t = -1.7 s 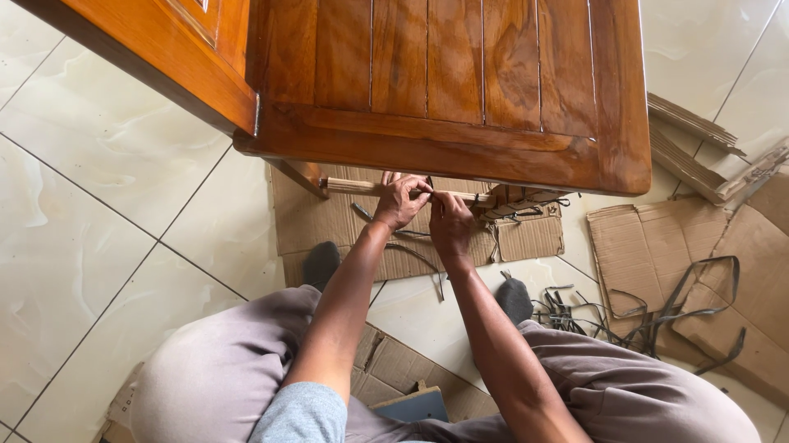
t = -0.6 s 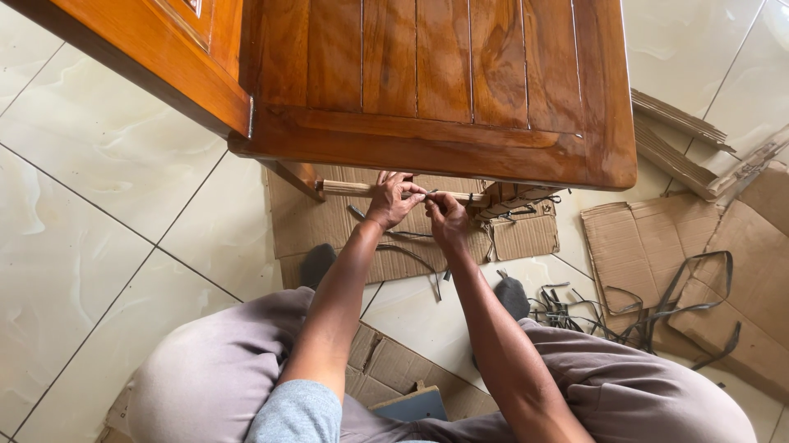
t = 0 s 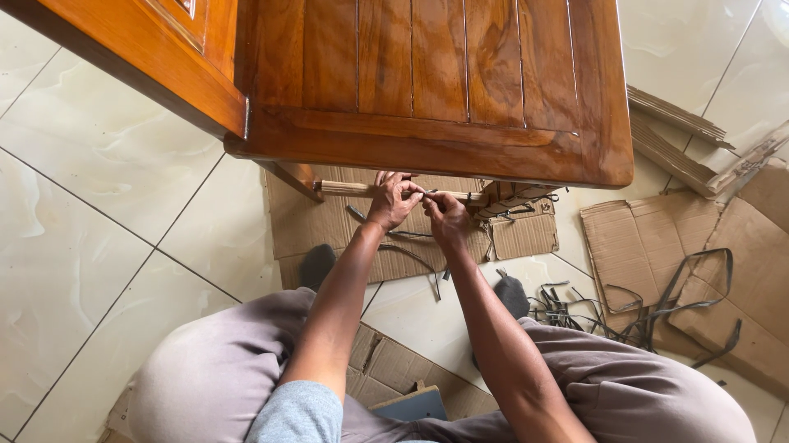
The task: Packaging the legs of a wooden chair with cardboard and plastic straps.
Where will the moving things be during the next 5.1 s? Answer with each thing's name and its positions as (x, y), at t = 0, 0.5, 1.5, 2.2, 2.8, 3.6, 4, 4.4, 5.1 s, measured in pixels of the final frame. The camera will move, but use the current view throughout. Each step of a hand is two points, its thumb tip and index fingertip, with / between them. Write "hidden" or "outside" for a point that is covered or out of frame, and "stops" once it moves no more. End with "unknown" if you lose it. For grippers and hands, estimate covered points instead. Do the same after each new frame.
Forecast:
short black plastic strap: (427, 193) (423, 197) (428, 213) stops
short black plastic strap: hidden hidden hidden hidden hidden hidden (462, 250) (423, 245) (385, 238)
left hand: (422, 196)/(421, 195) (422, 192)/(422, 192) (420, 205)/(410, 178) (415, 269)/(421, 258) (438, 268)/(437, 263) (444, 275)/(445, 269) (450, 253)/(445, 265) (424, 240)/(420, 237) (378, 226)/(377, 229)
right hand: (424, 199)/(423, 194) (429, 210)/(427, 209) (453, 272)/(454, 267) (452, 284)/(451, 278) (433, 305)/(431, 302) (536, 289)/(534, 287) (466, 256)/(467, 246) (421, 254)/(426, 254) (396, 245)/(398, 249)

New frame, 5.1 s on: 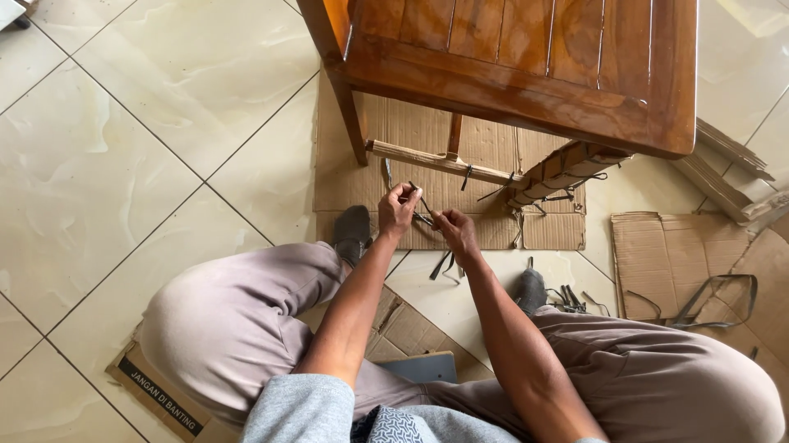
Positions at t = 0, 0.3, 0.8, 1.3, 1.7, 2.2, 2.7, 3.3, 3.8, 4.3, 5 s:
varnished wooden chair: (478, 41) (478, 41) (478, 41) (478, 41) (466, 41) (481, 49) (484, 58) (493, 66) stops
flat cardboard sheet: (450, 178) (450, 178) (450, 178) (450, 178) (450, 178) (457, 177) (462, 188) (467, 196) stops
short black plastic strap: (424, 203) (431, 201) (480, 234) (513, 240) (529, 249) (555, 243) (505, 218) (450, 192) (454, 192) (462, 189) (451, 175)
left hand: (419, 190)/(417, 194) (425, 171)/(426, 172) (413, 173)/(420, 152) (413, 168)/(420, 153) (415, 169)/(416, 159) (432, 174)/(430, 167) (451, 180)/(445, 171) (448, 169)/(441, 179) (446, 169)/(444, 162) (460, 163)/(443, 175) (455, 170)/(454, 171)
right hand: (434, 210)/(434, 215) (437, 213)/(439, 220) (483, 207)/(484, 208) (533, 183)/(567, 185) (543, 168)/(566, 179) (558, 161)/(584, 170) (514, 205)/(513, 206) (459, 193)/(461, 193) (458, 197)/(459, 188) (464, 198)/(458, 199) (455, 170)/(455, 170)

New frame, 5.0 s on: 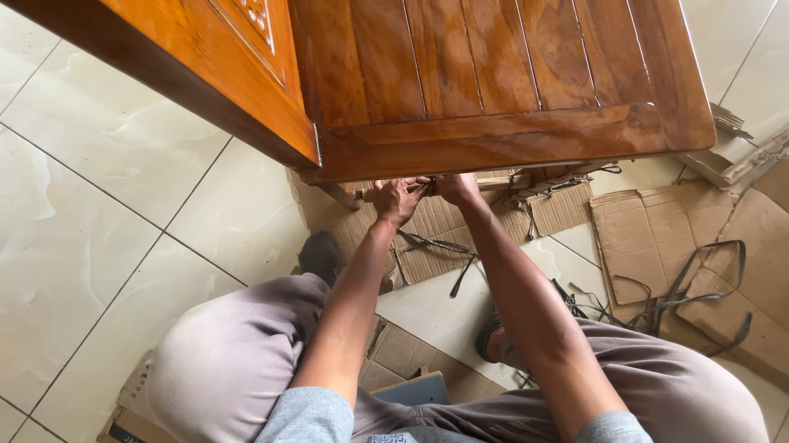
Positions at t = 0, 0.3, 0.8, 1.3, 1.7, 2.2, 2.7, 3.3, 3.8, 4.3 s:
short black plastic strap: (424, 186) (421, 187) (430, 188) (430, 197) (432, 202) (435, 202) (437, 199) (446, 190) (432, 192) (432, 190)
left hand: (426, 184)/(426, 184) (424, 180)/(421, 187) (427, 173)/(418, 181) (428, 179)/(416, 180) (438, 182)/(435, 180) (436, 195)/(444, 188) (436, 201)/(444, 195) (433, 196)/(436, 192) stops
right hand: (428, 178)/(428, 177) (432, 176)/(423, 181) (438, 207)/(438, 201) (428, 206)/(429, 207) (433, 214)/(433, 214) (435, 219)/(435, 208) (441, 207)/(435, 204) (441, 197)/(446, 196) (435, 199)/(433, 198) (442, 194)/(440, 196)

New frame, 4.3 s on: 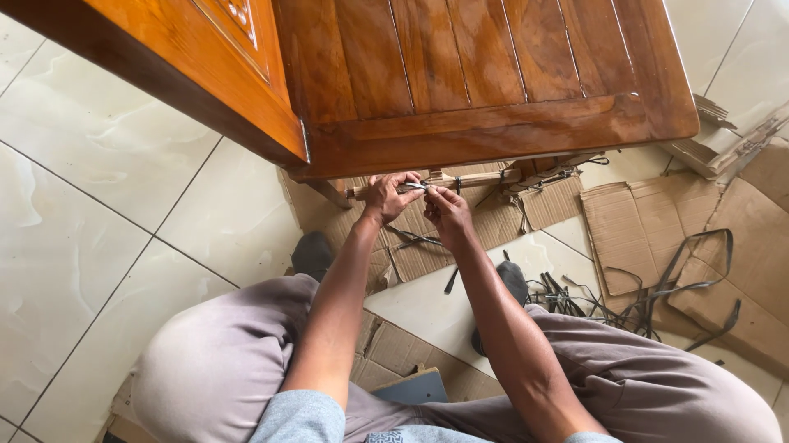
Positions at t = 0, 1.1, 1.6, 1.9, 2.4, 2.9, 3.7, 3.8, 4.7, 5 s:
left hand: (422, 192)/(420, 187) (416, 175)/(403, 180) (415, 172)/(401, 178) (418, 174)/(408, 178) (424, 182)/(418, 183) (416, 188)/(422, 182) (417, 190)/(419, 187) stops

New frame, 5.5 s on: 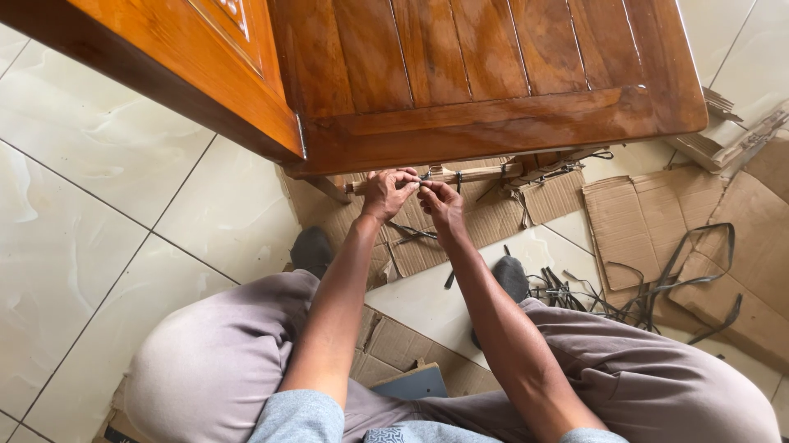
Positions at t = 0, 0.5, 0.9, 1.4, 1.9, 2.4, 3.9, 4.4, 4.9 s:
short black plastic strap: hidden hidden hidden hidden hidden (558, 270) (504, 239) (440, 209) (397, 223)
left hand: (418, 185)/(420, 184) (416, 183)/(419, 181) (414, 181)/(416, 179) (425, 186)/(415, 179) (456, 207)/(446, 185) (485, 269)/(490, 265) (514, 226)/(509, 222) (434, 195)/(431, 197) (374, 189)/(382, 178)
right hand: (421, 187)/(422, 183) (421, 190)/(424, 187) (426, 201)/(427, 198) (423, 215)/(423, 213) (466, 227)/(467, 225) (560, 270)/(565, 266) (512, 236)/(507, 226) (449, 217)/(450, 221) (405, 225)/(408, 229)

